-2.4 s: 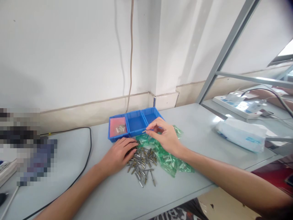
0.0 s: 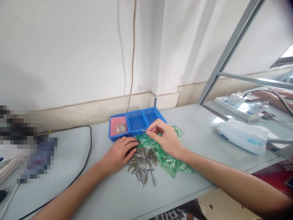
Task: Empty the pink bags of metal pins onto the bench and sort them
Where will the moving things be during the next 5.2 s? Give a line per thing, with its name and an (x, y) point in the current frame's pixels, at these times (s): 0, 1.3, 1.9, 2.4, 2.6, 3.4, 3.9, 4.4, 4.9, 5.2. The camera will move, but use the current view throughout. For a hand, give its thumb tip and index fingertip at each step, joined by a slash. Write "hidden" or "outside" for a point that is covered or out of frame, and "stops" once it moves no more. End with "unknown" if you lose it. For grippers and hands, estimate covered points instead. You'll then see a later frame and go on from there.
small silver metal pin: (145, 130) (149, 126) stops

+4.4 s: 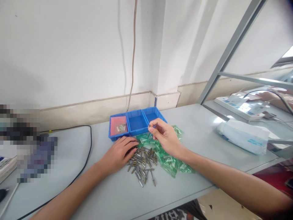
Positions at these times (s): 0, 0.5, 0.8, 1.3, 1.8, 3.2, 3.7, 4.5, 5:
left hand: (136, 149)/(140, 145) (133, 147)/(138, 144) (133, 147)/(136, 144) (135, 148)/(136, 143) (137, 153)/(137, 142) (133, 147)/(137, 143) (132, 146)/(138, 142) (131, 146)/(134, 146) (129, 146)/(134, 145)

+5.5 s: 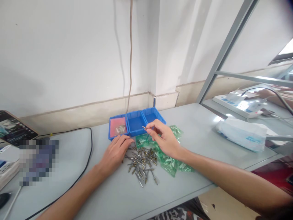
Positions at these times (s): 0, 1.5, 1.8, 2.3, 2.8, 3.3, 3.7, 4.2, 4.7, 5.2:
left hand: (128, 145)/(134, 142) (129, 142)/(133, 138) (130, 147)/(135, 142) (128, 146)/(134, 140) (126, 148)/(134, 144) (129, 147)/(133, 144) (129, 146)/(133, 141) (131, 146)/(130, 147) stops

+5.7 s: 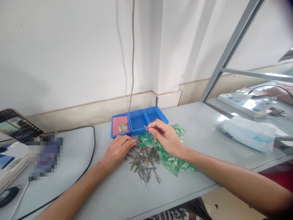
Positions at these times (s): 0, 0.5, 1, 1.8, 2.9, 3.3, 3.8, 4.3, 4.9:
right hand: (149, 128)/(147, 131) (149, 129)/(147, 132) (149, 129)/(148, 130) (149, 129)/(148, 131) (149, 129)/(147, 131) (149, 129)/(147, 131) (146, 133)/(148, 134) (147, 131)/(149, 132) (147, 130)/(149, 132)

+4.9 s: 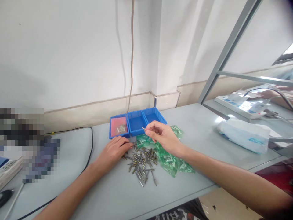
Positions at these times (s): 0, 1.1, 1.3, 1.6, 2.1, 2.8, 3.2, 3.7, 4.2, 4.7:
small silver metal pin: (144, 128) (145, 127) (145, 128) (145, 128) (146, 126) (142, 137) (143, 132) (145, 128) (146, 126) (147, 126)
right hand: (146, 131)/(148, 133) (146, 130)/(148, 133) (146, 130)/(148, 132) (147, 130)/(148, 133) (147, 128)/(147, 132) (145, 137)/(145, 140) (145, 133)/(146, 134) (146, 131)/(148, 133) (148, 127)/(147, 133) (148, 127)/(149, 131)

